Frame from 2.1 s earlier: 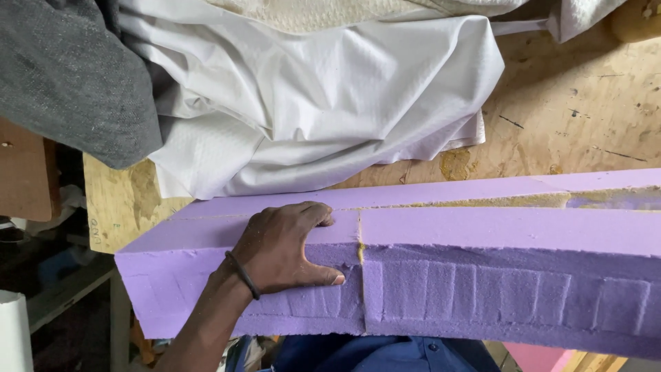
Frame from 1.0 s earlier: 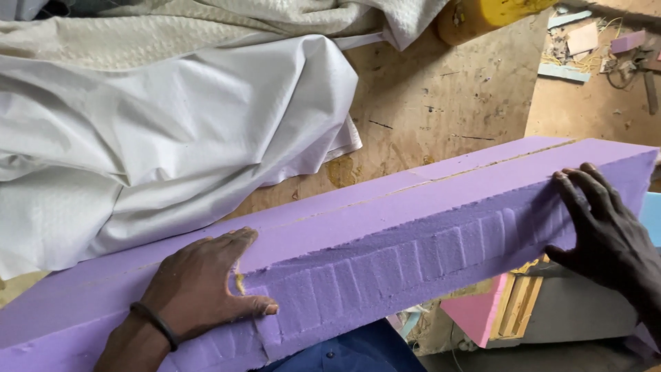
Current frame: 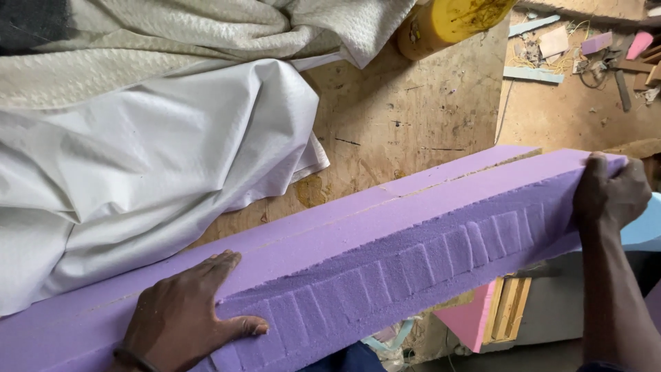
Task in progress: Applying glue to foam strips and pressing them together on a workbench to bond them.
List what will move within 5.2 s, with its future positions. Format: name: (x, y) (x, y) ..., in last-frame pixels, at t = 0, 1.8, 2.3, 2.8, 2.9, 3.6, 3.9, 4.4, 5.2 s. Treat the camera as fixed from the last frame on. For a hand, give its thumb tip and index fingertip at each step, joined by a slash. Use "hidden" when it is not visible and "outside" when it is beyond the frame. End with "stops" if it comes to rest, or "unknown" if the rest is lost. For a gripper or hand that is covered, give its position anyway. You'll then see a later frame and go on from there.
long purple foam block of glued strips: (299, 263) (309, 248) (306, 254) (315, 276) (324, 272) (315, 278) (330, 274) (338, 249) (342, 249)
left hand: (266, 327)/(236, 256) (368, 312)/(331, 216) (369, 278)/(346, 255) (348, 313)/(343, 287) (352, 330)/(355, 303) (363, 320)/(359, 307) (366, 236)/(349, 209) (380, 178)/(346, 145) (395, 205)/(348, 156)

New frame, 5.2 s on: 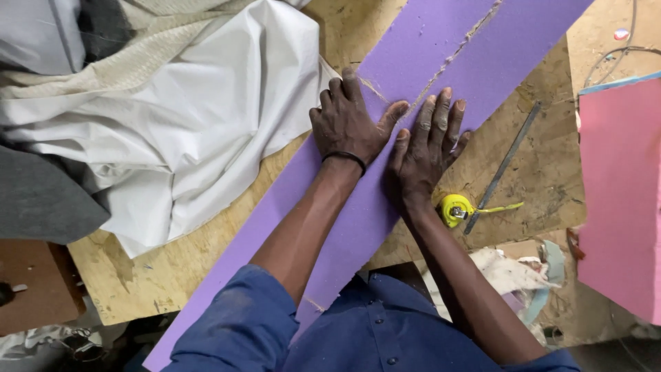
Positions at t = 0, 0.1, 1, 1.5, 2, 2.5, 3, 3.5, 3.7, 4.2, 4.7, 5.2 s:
long purple foam block of glued strips: (370, 170) (369, 172) (382, 150) (391, 136) (387, 143) (382, 139) (392, 91) (399, 68) (403, 62) (397, 76) (361, 111) (375, 85)
left hand: (410, 109)/(347, 73) (401, 101)/(349, 64) (361, 136)/(318, 113) (371, 135)/(319, 119) (361, 136)/(322, 117) (291, 176)/(278, 171) (346, 175)/(298, 141) (334, 150)/(305, 140) (324, 143)/(306, 138) (333, 159)/(302, 149) (291, 208)/(267, 199) (285, 195)/(277, 199)
right hand: (403, 131)/(431, 101) (409, 133)/(433, 101) (377, 177)/(430, 176) (378, 163)/(403, 131) (383, 164)/(408, 130) (327, 254)/(390, 209) (344, 176)/(351, 165) (340, 148)/(345, 143) (337, 144)/(339, 145) (346, 148)/(356, 146) (281, 206)/(276, 189) (280, 191)/(285, 188)

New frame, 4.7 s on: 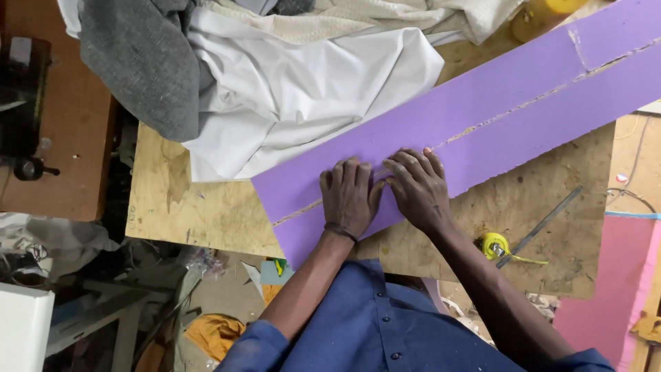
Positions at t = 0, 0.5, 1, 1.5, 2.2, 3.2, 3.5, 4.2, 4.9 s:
long purple foam block of glued strips: (491, 124) (499, 112) (490, 126) (467, 131) (473, 120) (470, 139) (411, 169) (399, 176) (407, 172)
left hand: (389, 182)/(366, 169) (375, 173)/(367, 174) (372, 204)/(346, 179) (329, 219)/(307, 198) (324, 195)/(310, 198) (373, 170)/(343, 137) (301, 169)/(272, 172) (425, 191)/(408, 168) (418, 173)/(410, 165)
right hand: (384, 176)/(385, 161) (380, 166)/(383, 166) (377, 192)/(382, 173) (320, 209)/(320, 193) (317, 197)/(322, 192) (425, 198)/(428, 204) (346, 249)/(355, 254) (443, 180)/(452, 162) (426, 164)/(430, 159)

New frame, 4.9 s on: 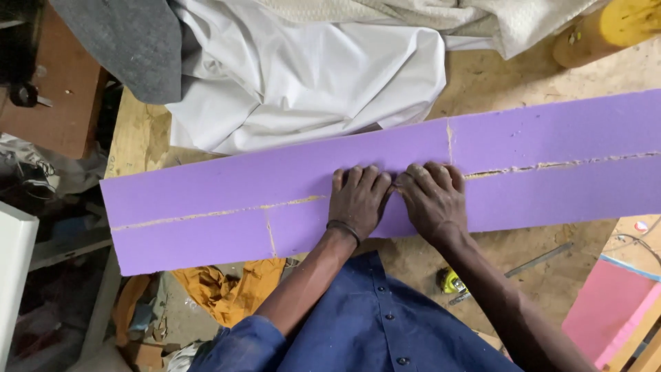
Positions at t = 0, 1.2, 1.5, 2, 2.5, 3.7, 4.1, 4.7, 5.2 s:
long purple foam block of glued strips: (377, 188) (351, 200) (359, 193) (352, 193) (371, 197) (359, 194) (351, 206) (383, 218) (399, 220)
left hand: (391, 190)/(384, 180) (326, 209)/(311, 194) (318, 201)/(316, 189) (320, 199)/(316, 191) (256, 252)/(250, 254) (382, 236)/(353, 217) (462, 217)/(450, 188) (496, 222)/(478, 192) (508, 222)/(487, 193)
right hand: (395, 187)/(402, 181) (323, 205)/(330, 189) (321, 196)/(325, 189) (320, 195)/(327, 192) (447, 228)/(459, 220) (615, 184)/outside (603, 233)/(640, 227) (642, 202)/(645, 193) (636, 193)/(629, 194)

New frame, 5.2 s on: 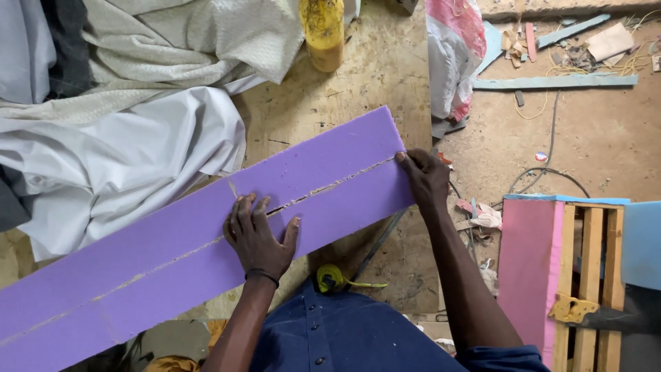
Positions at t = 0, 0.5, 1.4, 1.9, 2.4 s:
long purple foam block of glued strips: (186, 254) (187, 256) (190, 246) (189, 252) (199, 245)
left hand: (298, 217)/(267, 201) (297, 218)/(267, 201) (371, 167)/(371, 159) (327, 210)/(301, 186) (274, 219)/(254, 204)
right hand: (396, 154)/(400, 155) (395, 165)/(402, 141) (377, 154)/(381, 154) (354, 189)/(351, 172) (267, 219)/(269, 202)

